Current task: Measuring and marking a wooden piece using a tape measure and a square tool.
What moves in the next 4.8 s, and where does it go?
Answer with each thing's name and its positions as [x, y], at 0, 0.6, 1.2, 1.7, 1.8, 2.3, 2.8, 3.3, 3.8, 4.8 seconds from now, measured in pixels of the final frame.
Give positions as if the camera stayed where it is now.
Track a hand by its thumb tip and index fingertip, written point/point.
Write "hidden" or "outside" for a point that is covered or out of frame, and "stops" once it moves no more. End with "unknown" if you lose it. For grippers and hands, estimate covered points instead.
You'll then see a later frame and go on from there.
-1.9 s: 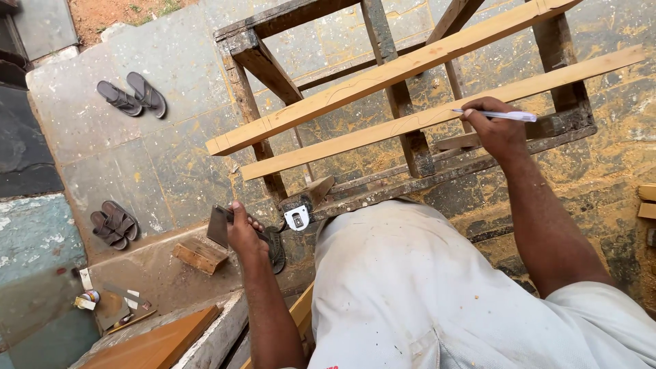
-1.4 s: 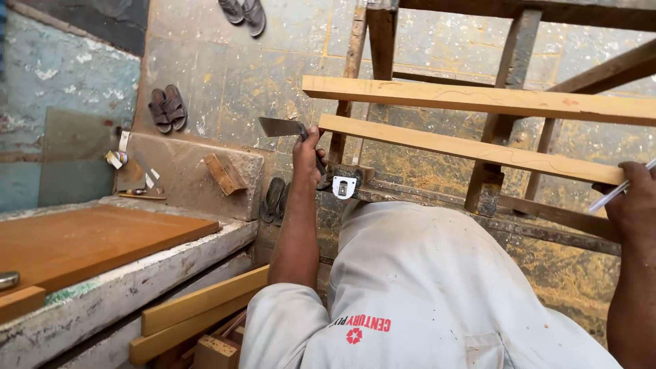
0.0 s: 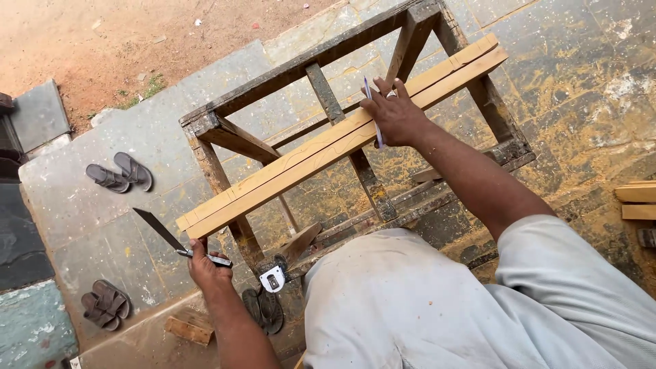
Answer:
dark metal try square: [172, 241] [185, 254] [269, 297] [300, 242] [312, 242] [339, 232] [361, 250] [371, 294] outside hidden
white pen: [373, 113] [390, 108] [290, 277] [332, 235] [343, 236] [372, 232] [399, 258] [401, 308] outside hidden
pen-marked wooden plank: [351, 144] [354, 140] [349, 182] stops
wide yellow wooden plank: outside outside outside outside outside outside outside outside outside [279, 345]
left hand: [190, 238]/[197, 238] [197, 264]/[203, 264] [271, 308]/[251, 313] outside outside outside outside outside outside outside/[224, 368]
right hand: [380, 131]/[365, 102] [392, 136]/[383, 104] [302, 298]/[275, 275] [333, 250]/[332, 234] [343, 249]/[340, 234] [369, 244]/[367, 230] [393, 269]/[397, 255] [379, 326]/[396, 309] outside [322, 331]/[314, 290]

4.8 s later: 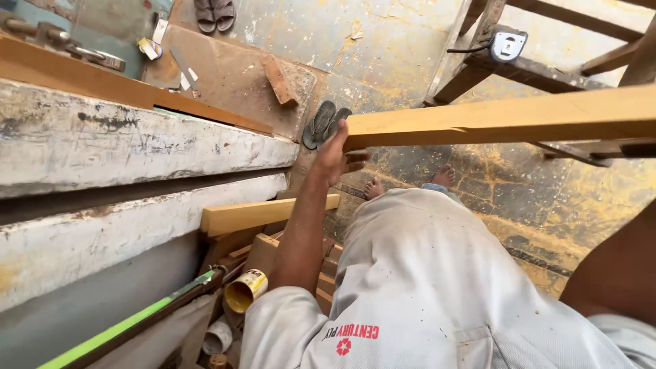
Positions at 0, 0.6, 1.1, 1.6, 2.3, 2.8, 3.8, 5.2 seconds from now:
wide yellow wooden plank: [502, 118] [587, 167] [652, 110] [618, 73] [644, 110] [654, 129] outside [650, 47]
left hand: [339, 127]/[346, 135] [423, 162]/[420, 109] [439, 53]/[431, 71] [453, 18]/[439, 50] [449, 54]/[442, 74] [472, 99]/[492, 44] [507, 23]/outside [463, 2]/[448, 19]

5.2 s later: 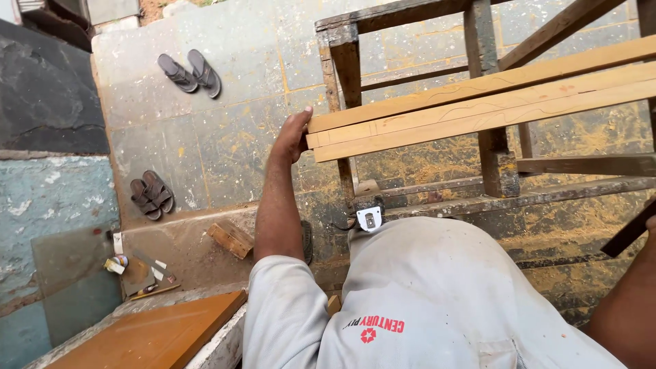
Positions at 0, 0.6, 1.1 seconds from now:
dark metal try square: [630, 232] outside outside
pen-marked wooden plank: [492, 120] [492, 120] [483, 133]
pen-marked wooden plank: [492, 103] [492, 103] [483, 118]
wide yellow wooden plank: [487, 85] [477, 88] [460, 101]
left hand: [308, 107]/[310, 115] [419, 86]/[410, 77] [448, 108]/[419, 111]
right hand: [647, 165]/[647, 168] [652, 201]/outside outside

